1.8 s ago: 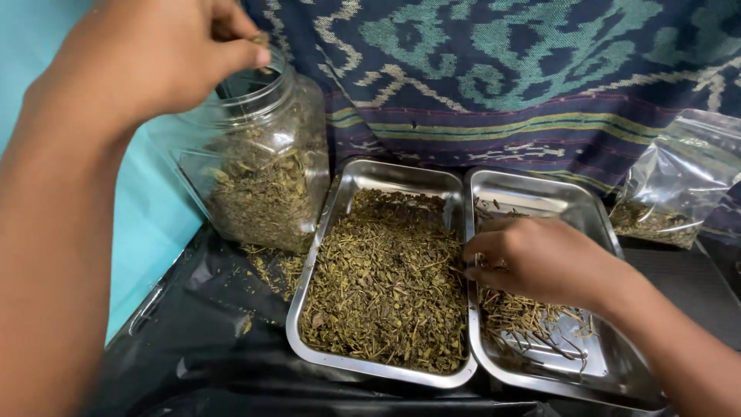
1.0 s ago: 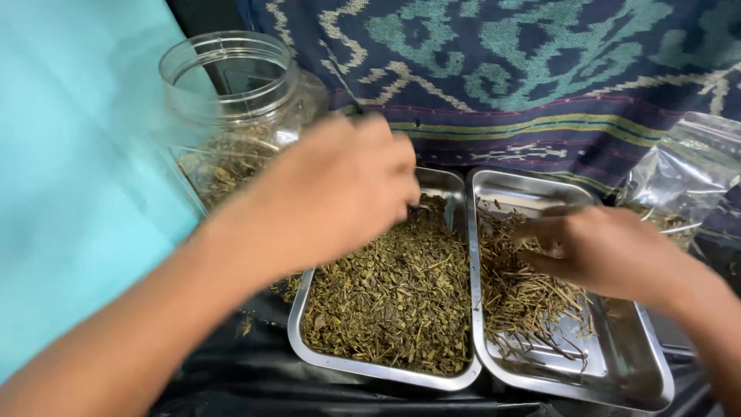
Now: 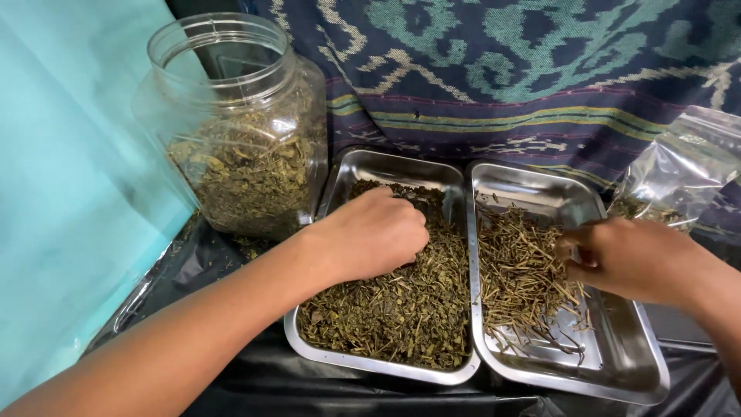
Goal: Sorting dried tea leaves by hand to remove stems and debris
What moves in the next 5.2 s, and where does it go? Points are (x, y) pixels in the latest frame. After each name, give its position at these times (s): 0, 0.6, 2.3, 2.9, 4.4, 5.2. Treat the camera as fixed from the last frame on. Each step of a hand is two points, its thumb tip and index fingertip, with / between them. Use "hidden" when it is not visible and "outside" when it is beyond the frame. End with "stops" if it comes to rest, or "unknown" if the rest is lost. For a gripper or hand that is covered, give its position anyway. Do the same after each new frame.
left hand: (399, 235)/(386, 256) (391, 309)/(386, 281) (239, 41)/(242, 48) (319, 56)/(323, 46) (391, 211)/(385, 226) (412, 216)/(396, 229)
right hand: (568, 269)/(575, 273) (477, 278)/(471, 258) (565, 282)/(570, 293) (416, 254)/(410, 236) (478, 272)/(473, 251) (448, 247)/(444, 240)

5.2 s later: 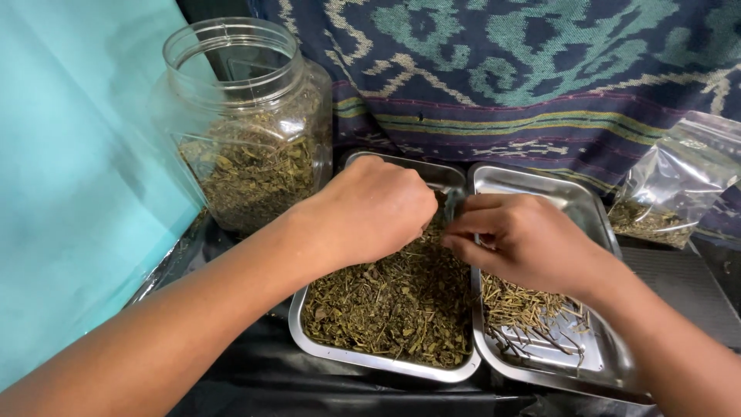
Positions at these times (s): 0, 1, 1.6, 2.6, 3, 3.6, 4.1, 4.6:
left hand: (414, 218)/(399, 230) (376, 220)/(368, 222) (351, 204)/(359, 229) (408, 159)/(406, 144) (384, 211)/(375, 209) (375, 233)/(361, 236) (384, 244)/(385, 237) (344, 222)/(346, 245)
right hand: (449, 248)/(446, 242) (406, 268)/(408, 255) (444, 286)/(436, 251) (417, 238)/(396, 230) (455, 227)/(429, 208) (441, 264)/(428, 242) (505, 261)/(489, 237) (443, 251)/(434, 229)

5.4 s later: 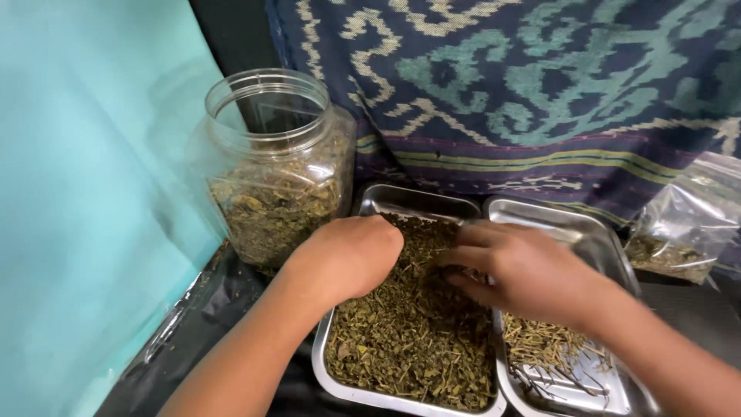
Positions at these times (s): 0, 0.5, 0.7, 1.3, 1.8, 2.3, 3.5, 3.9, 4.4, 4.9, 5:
thin dried tea stem: hidden hidden hidden hidden hidden hidden (432, 251) (443, 239) hidden hidden hidden
left hand: (373, 252)/(368, 271) (382, 251)/(371, 270) (391, 257)/(378, 272) (393, 252)/(378, 262) (437, 237)/(396, 267) (344, 136)/(349, 155) (427, 214)/(428, 210) (421, 241)/(409, 229) (425, 273)/(426, 272) (423, 280)/(419, 292) (427, 262)/(417, 284)
right hand: (456, 286)/(449, 266) (422, 275)/(428, 265) (424, 277)/(427, 262) (417, 279)/(416, 262) (440, 270)/(440, 256) (508, 285)/(506, 280) (436, 263)/(424, 253) (452, 255)/(433, 243) (555, 267)/(530, 239) (554, 304)/(535, 253) (552, 311)/(531, 262)

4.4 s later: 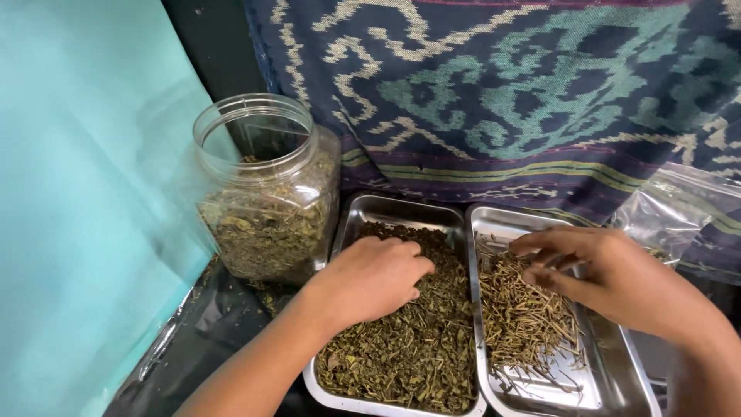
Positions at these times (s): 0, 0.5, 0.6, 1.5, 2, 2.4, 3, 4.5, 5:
yellow-green dried tea leaf: hidden hidden hidden hidden hidden (424, 283) (365, 156) hidden hidden
left hand: (411, 287)/(412, 285) (410, 292)/(406, 303) (412, 275)/(404, 297) (390, 255)/(425, 244) (373, 275)/(384, 298) (415, 281)/(397, 291) (356, 157)/(356, 157) (420, 235)/(421, 215) (413, 229)/(404, 228)
right hand: (530, 280)/(507, 253) (530, 313)/(513, 264) (528, 320)/(509, 273) (520, 321)/(503, 274) (520, 326)/(502, 276) (521, 325)/(505, 276) (519, 324)/(500, 276) (415, 266)/(413, 252) (409, 258)/(411, 252)

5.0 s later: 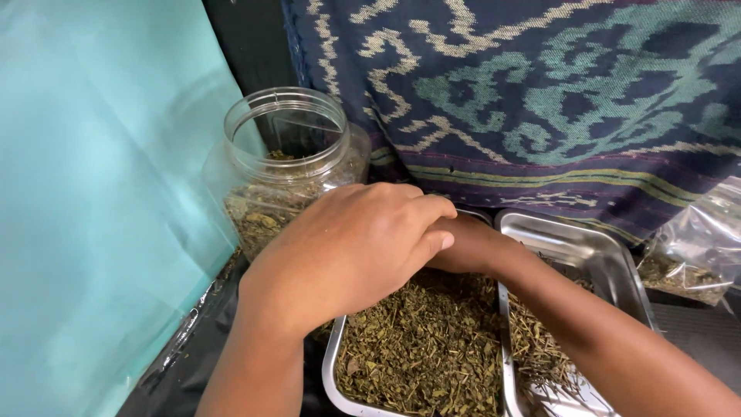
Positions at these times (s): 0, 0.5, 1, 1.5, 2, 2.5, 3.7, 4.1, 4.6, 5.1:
thin dried tea stem: hidden hidden hidden hidden (468, 344) (486, 327) hidden hidden hidden hidden
left hand: (447, 240)/(435, 237) (447, 253)/(449, 216) (448, 259)/(447, 214) (449, 260)/(445, 217) (447, 261)/(443, 226) (446, 261)/(441, 226) (440, 257)/(427, 239) (443, 258)/(420, 249) (447, 260)/(443, 224) (448, 257)/(444, 221)
right hand: (434, 265)/(436, 259) (522, 299)/(501, 286) (484, 345)/(478, 327) (488, 334)/(483, 322) (483, 347)/(484, 340) (502, 338)/(500, 334) (413, 288)/(413, 275) (426, 275)/(412, 258) (456, 297)/(438, 284) (465, 332)/(445, 308)

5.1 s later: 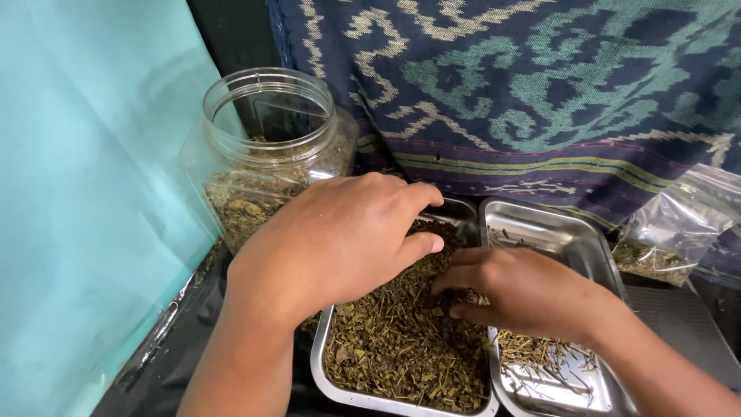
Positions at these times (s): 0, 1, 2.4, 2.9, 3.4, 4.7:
small dried tea sprig: hidden hidden (435, 276) (466, 268) (462, 255) hidden
left hand: (437, 242)/(432, 207) (436, 244)/(431, 205) (441, 250)/(420, 227) (460, 268)/(424, 279) (449, 247)/(403, 262) (270, 116)/(272, 131)
right hand: (452, 318)/(432, 295) (455, 289)/(451, 281) (441, 284)/(440, 273) (473, 279)/(469, 262) (462, 271)/(459, 256) (442, 248)/(434, 241)

